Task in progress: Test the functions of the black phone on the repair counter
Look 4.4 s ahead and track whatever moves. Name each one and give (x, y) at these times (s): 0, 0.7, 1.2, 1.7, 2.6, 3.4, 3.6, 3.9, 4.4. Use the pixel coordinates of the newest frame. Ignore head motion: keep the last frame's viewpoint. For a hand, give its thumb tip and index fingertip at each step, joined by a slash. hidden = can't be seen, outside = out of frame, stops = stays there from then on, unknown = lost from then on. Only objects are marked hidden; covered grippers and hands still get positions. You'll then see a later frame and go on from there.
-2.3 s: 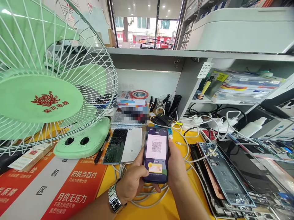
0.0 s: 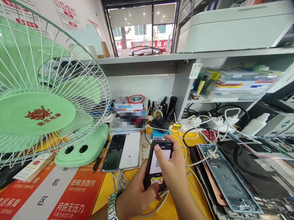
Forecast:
black smartphone in a dark case: (158, 164) (158, 165) (140, 166) outside (36, 214) (41, 207) (37, 209) (37, 209) (39, 209)
left hand: (162, 180)/(159, 158) (158, 180)/(158, 157) (132, 179)/(139, 157) outside/(16, 207) (55, 196)/(44, 180) (30, 207)/(33, 187) outside/(13, 207) outside/(19, 207) (51, 197)/(56, 177)
right hand: (157, 145)/(163, 137) (159, 144)/(163, 137) (169, 141)/(162, 135) (165, 142)/(158, 140) (164, 143)/(156, 141) (162, 144)/(156, 142) (161, 144)/(155, 143) (164, 144)/(155, 143) (165, 143)/(156, 142)

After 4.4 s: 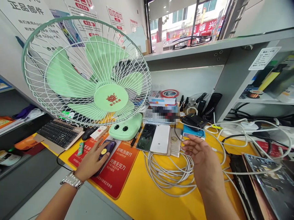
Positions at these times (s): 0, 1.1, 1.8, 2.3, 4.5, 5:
black smartphone in a dark case: (102, 158) (102, 157) (103, 156) (103, 155) (188, 148) (187, 148)
left hand: (108, 153)/(110, 142) (99, 159)/(102, 149) (112, 154)/(113, 143) (109, 154)/(110, 143) (183, 153)/(185, 136) (185, 152)/(183, 136)

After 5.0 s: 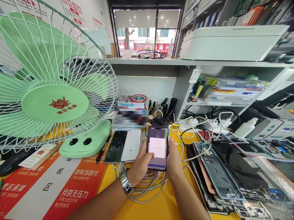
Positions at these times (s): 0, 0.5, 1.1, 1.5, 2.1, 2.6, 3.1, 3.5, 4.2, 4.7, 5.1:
black smartphone in a dark case: (157, 148) (158, 149) (156, 148) (156, 147) (157, 147) (157, 147) (157, 147) (159, 148) (166, 155) (164, 157) (161, 162)
left hand: (155, 152)/(153, 137) (156, 151)/(155, 140) (154, 156)/(155, 141) (153, 156)/(153, 137) (154, 159)/(152, 138) (154, 152)/(152, 137) (154, 153)/(152, 137) (151, 143)/(153, 138) (159, 150)/(162, 144) (157, 150)/(159, 145) (158, 149)/(159, 146)

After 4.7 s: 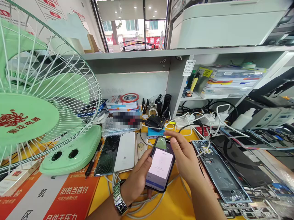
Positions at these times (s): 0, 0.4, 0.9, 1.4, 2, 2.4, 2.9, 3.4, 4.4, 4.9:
black smartphone in a dark case: (161, 164) (158, 169) (155, 157) (153, 154) stops
left hand: (153, 158)/(155, 149) (153, 157)/(155, 150) (144, 152)/(150, 142) (148, 157)/(147, 140) (147, 155)/(147, 141) (144, 156)/(146, 142) (152, 157)/(149, 144) (144, 153)/(147, 141) (142, 152)/(152, 144) (142, 152)/(152, 144)
right hand: (171, 139)/(165, 134) (154, 152)/(158, 129) (174, 137)/(159, 135) unknown

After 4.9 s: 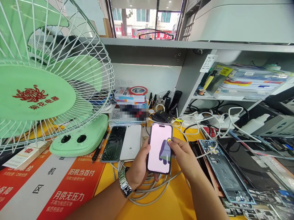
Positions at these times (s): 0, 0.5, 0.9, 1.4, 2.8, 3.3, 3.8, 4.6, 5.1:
black smartphone in a dark case: (160, 149) (155, 145) (156, 144) (153, 142) (153, 142) (153, 142) (157, 144) (159, 146) (159, 147)
left hand: (151, 144)/(160, 138) (146, 140)/(155, 133) (146, 141)/(153, 131) (145, 140)/(151, 131) (145, 142)/(150, 132) (146, 141)/(151, 133) (151, 145)/(154, 134) (150, 144)/(157, 135) (149, 141)/(157, 134)
right hand: (167, 141)/(163, 146) (164, 168)/(162, 131) (162, 149)/(157, 136) (159, 160)/(159, 131) (157, 154)/(159, 130) (158, 152)/(157, 130) (157, 151)/(161, 133) (154, 158)/(162, 132) (154, 160)/(166, 129)

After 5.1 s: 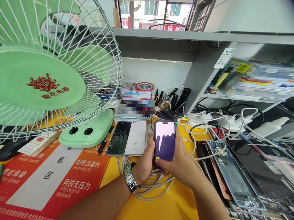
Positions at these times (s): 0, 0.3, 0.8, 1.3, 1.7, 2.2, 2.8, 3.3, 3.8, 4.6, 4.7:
black smartphone in a dark case: (164, 144) (169, 147) (169, 149) (169, 149) (174, 153) (175, 153) (179, 156) (175, 155) (172, 152) stops
left hand: (155, 138)/(163, 131) (159, 144)/(165, 133) (159, 145)/(166, 134) (157, 144)/(166, 133) (162, 151)/(169, 137) (163, 153)/(171, 138) (169, 162)/(175, 142) (162, 152)/(173, 141) (156, 146)/(168, 137) (158, 147)/(170, 139) (158, 146)/(169, 138)
right hand: (159, 158)/(173, 127) (163, 142)/(174, 131) (163, 142)/(175, 129) (164, 146)/(177, 126) (174, 135)/(178, 134) (174, 136)/(178, 134) (180, 135)/(183, 137) (192, 135)/(181, 131) (182, 138)/(179, 127) (176, 142)/(178, 129) (171, 147)/(179, 128)

